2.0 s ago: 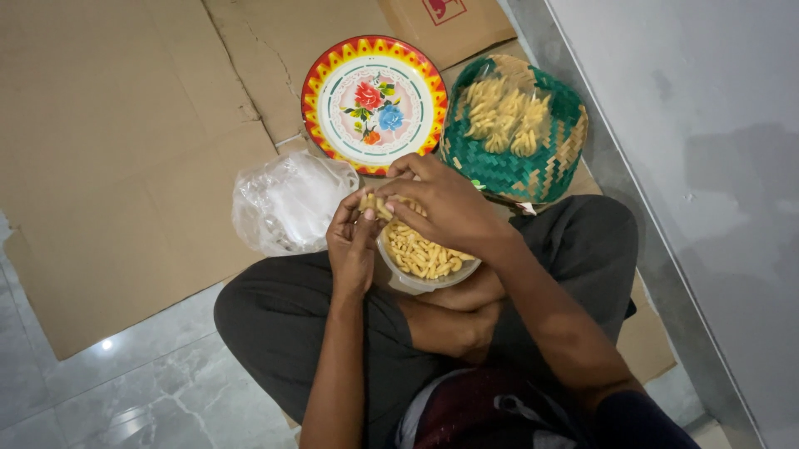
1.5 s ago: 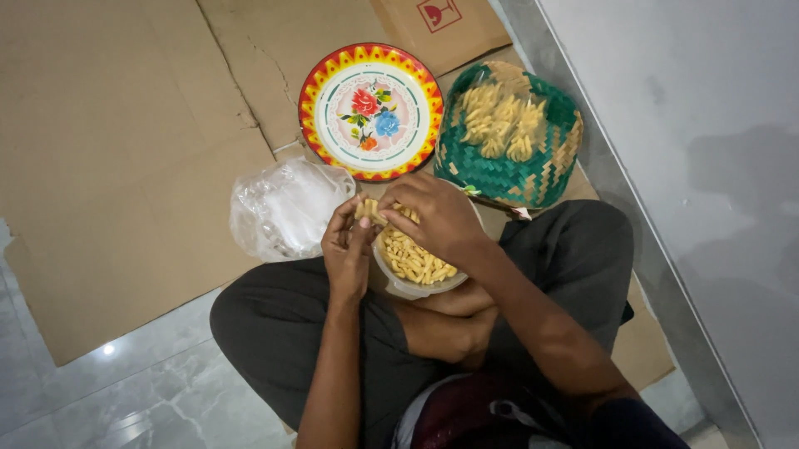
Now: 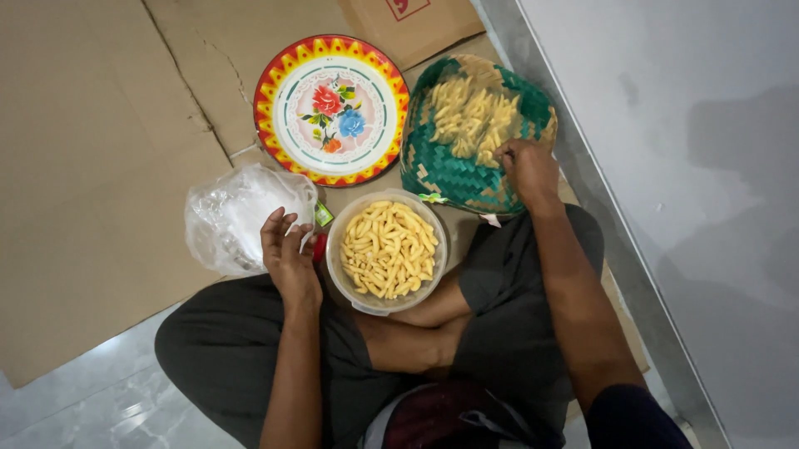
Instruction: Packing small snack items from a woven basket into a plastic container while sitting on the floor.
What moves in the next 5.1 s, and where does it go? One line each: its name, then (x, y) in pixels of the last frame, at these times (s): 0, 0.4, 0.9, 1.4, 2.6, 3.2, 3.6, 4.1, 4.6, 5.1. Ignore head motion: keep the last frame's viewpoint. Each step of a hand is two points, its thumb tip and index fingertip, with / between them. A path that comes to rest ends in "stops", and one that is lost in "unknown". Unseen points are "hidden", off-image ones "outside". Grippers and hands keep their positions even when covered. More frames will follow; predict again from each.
filled clear snack packet: (497, 141) (491, 142) (488, 146) (480, 159) stops
small clear plastic pouch: hidden hidden hidden hidden hidden (240, 212) (322, 268) (388, 296) (400, 316) (401, 324)
left hand: (297, 227)/(281, 209) (296, 228)/(280, 210) (296, 230)/(278, 211) (279, 229)/(266, 214) (251, 226)/(226, 216) (241, 207)/(240, 210) (322, 264)/(318, 258) (386, 312)/(382, 288) (390, 308)/(390, 296) (395, 305)/(392, 291)
right hand: (503, 159)/(500, 157) (501, 162)/(499, 157) (501, 158)/(501, 157) (514, 160)/(508, 157) (534, 160)/(526, 149) (534, 161)/(528, 150) (489, 201)/(476, 196) (397, 292)/(396, 281) (401, 295)/(404, 284) (399, 288)/(397, 283)

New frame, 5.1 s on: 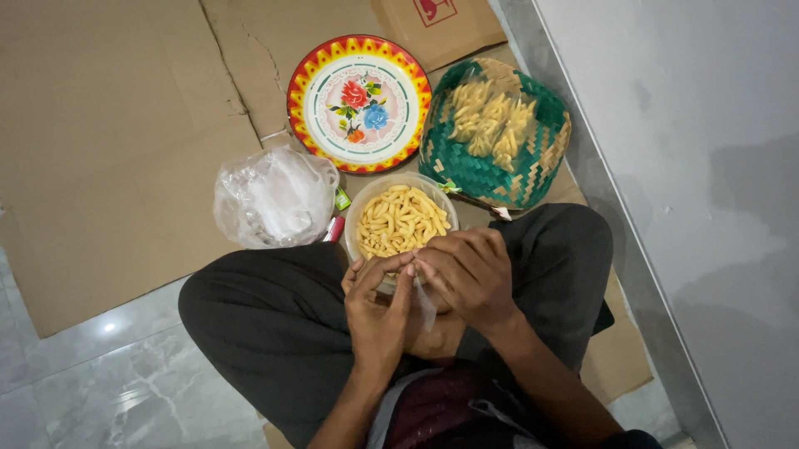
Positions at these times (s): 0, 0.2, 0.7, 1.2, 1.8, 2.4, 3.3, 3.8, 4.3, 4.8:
small clear plastic pouch: (422, 289) (417, 293) (412, 278) (413, 273) (415, 290) (403, 269) (423, 268) (413, 269) (413, 269) (420, 268)
left hand: (417, 272)/(415, 259) (411, 269)/(410, 260) (407, 264)/(402, 268) (407, 260)/(401, 260) (412, 272)/(407, 279) (392, 265)/(391, 265) (420, 276)/(417, 267) (405, 268)/(400, 267) (413, 274)/(410, 266) (421, 281)/(419, 259)
right hand: (422, 256)/(421, 249) (419, 259)/(421, 250) (412, 258)/(414, 250) (411, 256)/(415, 252) (437, 257)/(432, 250) (530, 184)/(519, 180) (437, 261)/(429, 253) (423, 273)/(421, 260) (417, 284)/(411, 274) (411, 301)/(416, 280)

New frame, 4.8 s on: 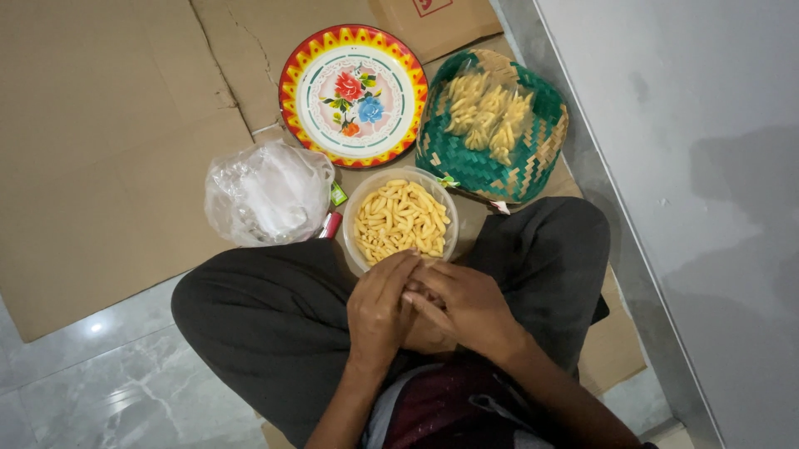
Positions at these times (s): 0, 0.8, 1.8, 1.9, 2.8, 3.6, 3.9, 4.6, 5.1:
small clear plastic pouch: (419, 266) (413, 260) (410, 237) (405, 235) (375, 218) (376, 217) (377, 219) (368, 215) (367, 214)
left hand: (421, 278)/(418, 256) (399, 270)/(408, 235) (390, 239)/(407, 207) (389, 241)/(403, 207) (369, 223)/(357, 186) (365, 218)/(357, 187) (365, 215)/(356, 187) (360, 214)/(345, 187) (358, 214)/(345, 186)
right hand: (411, 299)/(415, 277) (421, 287)/(405, 248) (413, 265)/(391, 229) (418, 262)/(397, 229) (412, 236)/(413, 232) (388, 229)/(387, 222) (418, 213)/(414, 208) (390, 232)/(393, 216) (391, 235)/(394, 220)

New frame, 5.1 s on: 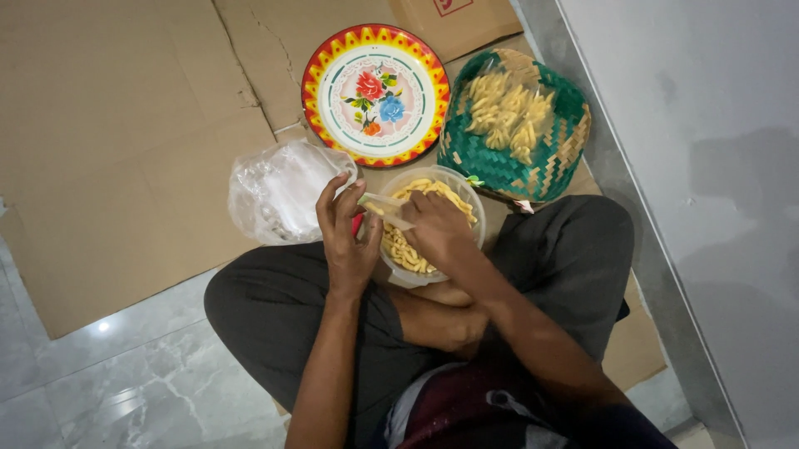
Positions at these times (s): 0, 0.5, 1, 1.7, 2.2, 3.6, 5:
small clear plastic pouch: (385, 210) (387, 208) (387, 209) (390, 209) (393, 209) (417, 209) (409, 226)
left hand: (375, 210)/(364, 181) (379, 209)/(366, 180) (379, 210)/(365, 180) (382, 210)/(369, 179) (383, 210)/(370, 179) (399, 226)/(390, 195) (396, 230)/(392, 190)
right hand: (406, 232)/(409, 217) (438, 226)/(436, 222) (408, 216)/(410, 208) (445, 207)/(438, 204) (432, 224)/(430, 217) (444, 206)/(442, 201) (422, 239)/(406, 220)

